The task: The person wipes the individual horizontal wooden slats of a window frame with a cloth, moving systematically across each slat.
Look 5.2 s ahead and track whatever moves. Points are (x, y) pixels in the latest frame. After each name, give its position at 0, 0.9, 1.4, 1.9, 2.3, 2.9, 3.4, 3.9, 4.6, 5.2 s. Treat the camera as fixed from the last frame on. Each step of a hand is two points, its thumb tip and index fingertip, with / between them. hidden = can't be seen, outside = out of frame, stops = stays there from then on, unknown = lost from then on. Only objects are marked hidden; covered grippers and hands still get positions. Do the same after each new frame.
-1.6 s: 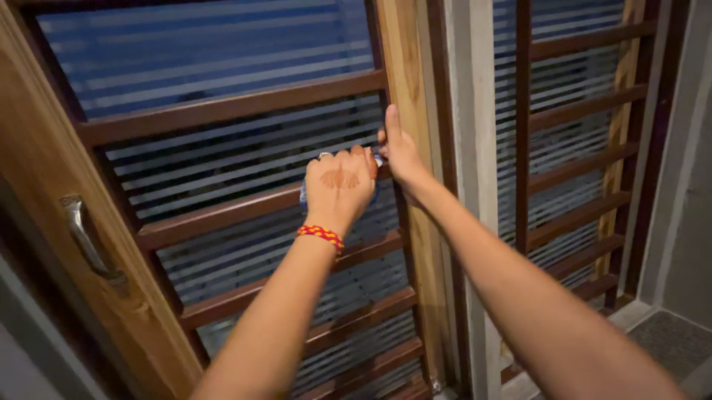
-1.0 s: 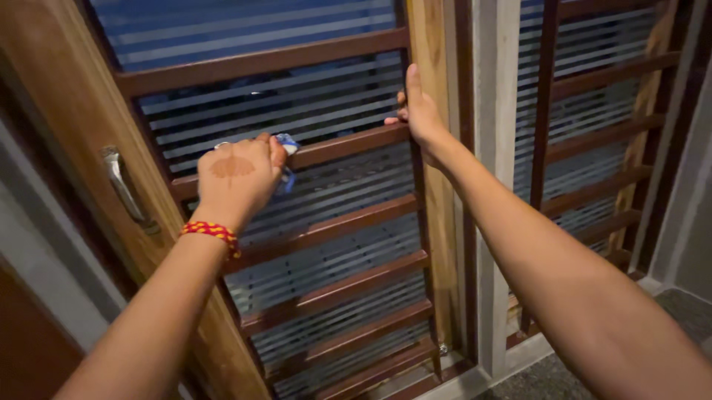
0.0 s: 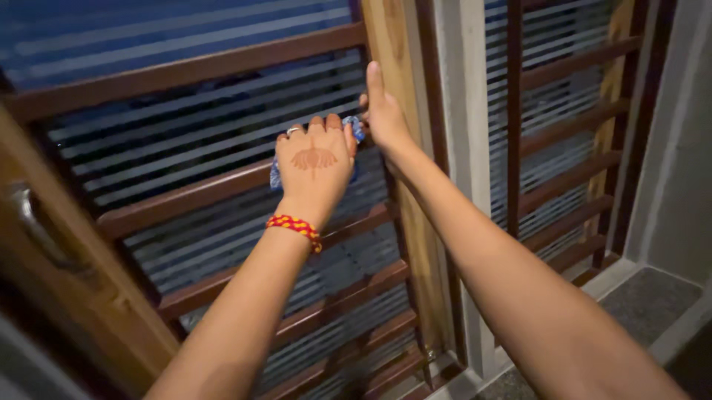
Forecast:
blue and white patterned cloth: (320, 150) (303, 117) (290, 169) (319, 145) (345, 160) (329, 165) (306, 176) (317, 152) (341, 162) (326, 151)
left hand: (347, 126)/(331, 131) (257, 100)/(274, 123) (246, 156)/(239, 176) (239, 168)/(236, 173) (244, 155)/(241, 178) (246, 153)/(238, 179) (247, 151)/(242, 174) stops
right hand: (378, 69)/(363, 108) (314, 107)/(309, 71) (282, 145)/(296, 151) (246, 157)/(241, 147) (308, 133)/(304, 141) (292, 132)/(297, 136) (261, 141)/(275, 148) (296, 142)/(305, 144) (299, 128)/(318, 136) (262, 159)/(270, 151)

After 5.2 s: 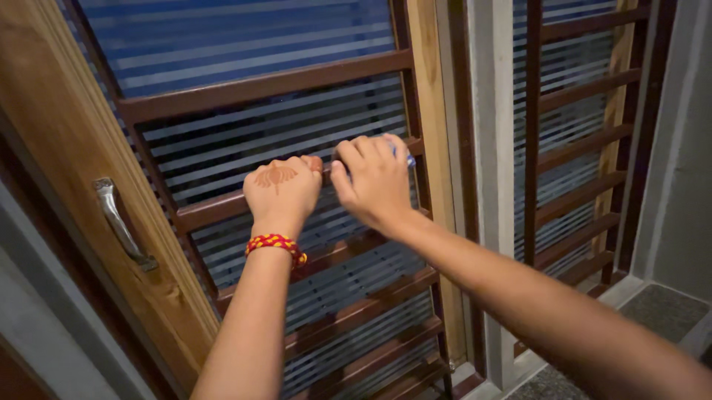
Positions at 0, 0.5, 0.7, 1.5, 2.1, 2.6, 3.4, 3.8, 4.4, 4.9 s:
blue and white patterned cloth: (395, 156) (381, 182) (386, 172) (350, 178) (336, 181) (379, 173) (360, 166) (373, 160) (375, 158) (381, 173)
right hand: (339, 161)/(343, 155) (352, 144)/(353, 155) (357, 135)/(366, 153) (337, 147)/(354, 163) (313, 154)/(329, 163) (358, 136)/(371, 151) (344, 172)/(347, 157) (357, 143)/(367, 139) (357, 151)/(362, 144) (368, 153)/(356, 145)

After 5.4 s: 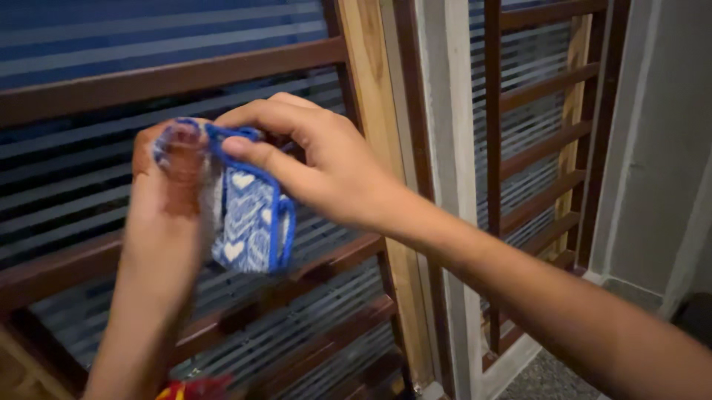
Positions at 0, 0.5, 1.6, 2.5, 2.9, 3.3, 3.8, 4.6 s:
blue and white patterned cloth: (239, 200) (159, 88) (64, 97) (22, 120) (252, 99) (124, 132) (221, 210) (151, 236)
left hand: (193, 144)/(215, 146) (126, 55)/(91, 36) (19, 52)/outside outside (228, 43)/(208, 29) (76, 113)/(83, 55) (201, 161)/(191, 169) (125, 201)/(112, 215)
right hand: (237, 153)/(224, 134) (230, 67)/(246, 60) (260, 48)/(288, 82) (262, 48)/(284, 83) (259, 46)/(284, 83) (267, 51)/(289, 85) (304, 98)/(309, 70) (291, 156)/(328, 168)

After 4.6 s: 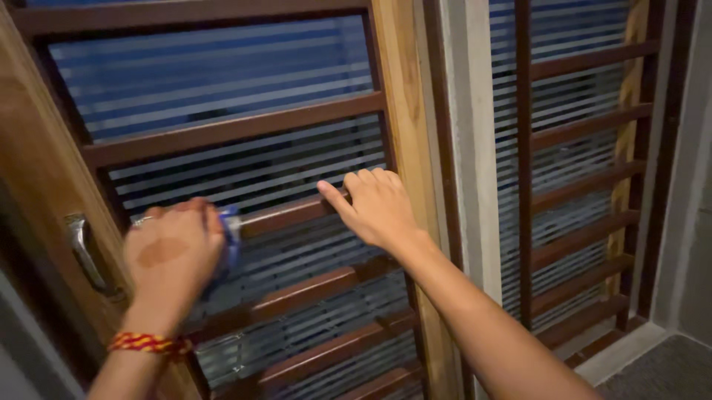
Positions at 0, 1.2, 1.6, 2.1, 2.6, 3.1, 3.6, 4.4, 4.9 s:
blue and white patterned cloth: (222, 236) (192, 255) (175, 255) (245, 218) (278, 216) (252, 223) (262, 220) (272, 231) (228, 229)
left hand: (211, 211)/(201, 219) (205, 220)/(187, 248) (207, 224)/(197, 244) (303, 198)/(296, 209) (313, 188)/(300, 200) (293, 192)/(281, 199) (287, 193)/(275, 208) (295, 192)/(281, 216) (281, 202)/(269, 220)
right hand: (321, 187)/(351, 196) (322, 208)/(345, 208) (318, 203)/(345, 203) (328, 190)/(351, 203) stops

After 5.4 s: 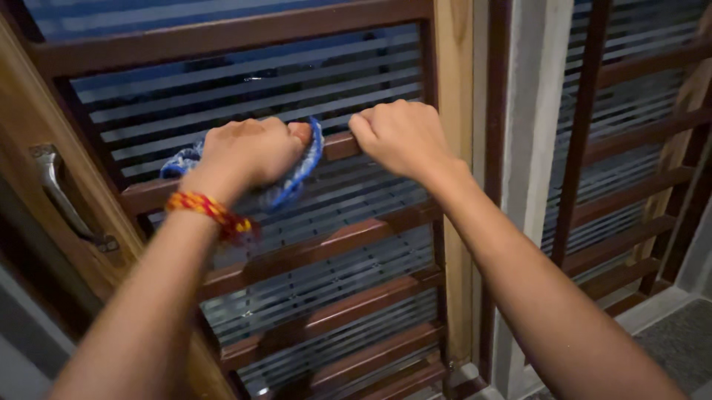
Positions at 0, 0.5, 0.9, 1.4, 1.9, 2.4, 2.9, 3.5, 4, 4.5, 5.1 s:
blue and white patterned cloth: (267, 164) (240, 160) (203, 172) (258, 163) (178, 183) (280, 168) (284, 175) (311, 163) (292, 158) (366, 89) (396, 108)
left hand: (303, 117)/(280, 139) (296, 124)/(276, 155) (256, 151)/(239, 156) (337, 121)/(324, 127) (219, 144)/(188, 143) (369, 138)/(355, 123) (290, 155)/(258, 142) (348, 108)/(329, 112) (315, 111)/(308, 121) (316, 56)/(322, 63) (279, 116)/(264, 153)
right hand: (359, 116)/(373, 139) (359, 115)/(373, 136) (361, 115)/(371, 138) (357, 113)/(370, 132) (361, 115)/(371, 137) (360, 114)/(374, 136) (363, 112)/(373, 135) (359, 112)/(373, 134) (363, 111)/(377, 138) (359, 124)/(381, 80) (407, 135)/(395, 93)

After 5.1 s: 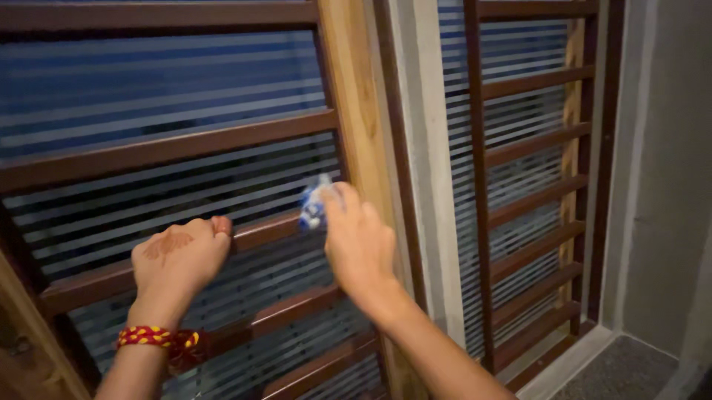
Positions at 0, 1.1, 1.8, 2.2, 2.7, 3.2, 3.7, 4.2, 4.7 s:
blue and white patterned cloth: (318, 204) (263, 235) (321, 214) (252, 248) (257, 245) (289, 230) (266, 242) (307, 221) (247, 244)
right hand: (330, 225)/(316, 193) (299, 256)/(263, 221) (337, 226)/(317, 196) (288, 273)/(250, 228) (289, 282)/(255, 228) (305, 241)/(302, 202) (284, 254)/(266, 216) (321, 230)/(318, 196) (274, 266)/(270, 218)

